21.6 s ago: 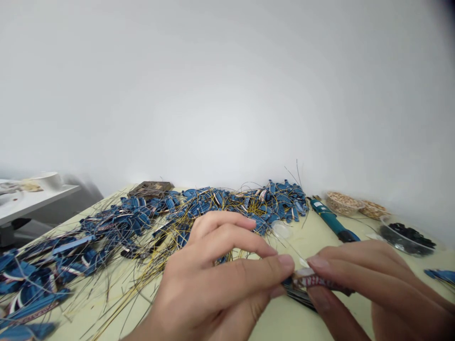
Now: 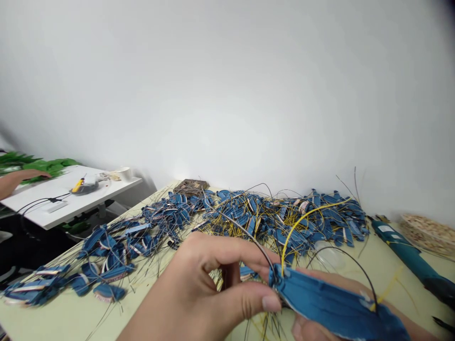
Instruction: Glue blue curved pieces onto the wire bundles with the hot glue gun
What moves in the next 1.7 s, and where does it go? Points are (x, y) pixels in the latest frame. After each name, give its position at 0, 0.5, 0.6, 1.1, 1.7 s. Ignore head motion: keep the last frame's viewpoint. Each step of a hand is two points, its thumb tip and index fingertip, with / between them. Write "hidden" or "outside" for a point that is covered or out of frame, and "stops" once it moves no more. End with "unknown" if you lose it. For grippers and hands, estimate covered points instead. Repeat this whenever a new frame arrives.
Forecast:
blue curved theatre sign with wires: (336, 307) (333, 304) (328, 291) (302, 265) (301, 263)
left hand: (275, 296)/(266, 269) (278, 299)/(271, 272) (280, 303)/(273, 270) (276, 274)/(291, 266) (266, 272)/(298, 265)

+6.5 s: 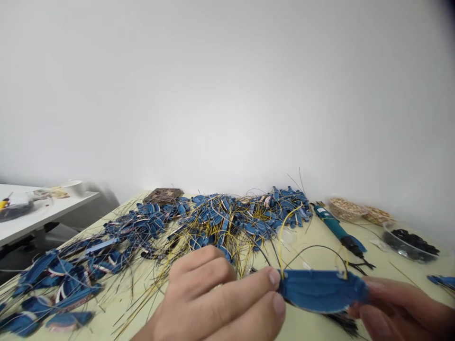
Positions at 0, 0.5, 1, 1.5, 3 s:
blue curved theatre sign with wires: hidden (301, 270) (295, 265) (303, 267) (389, 340)

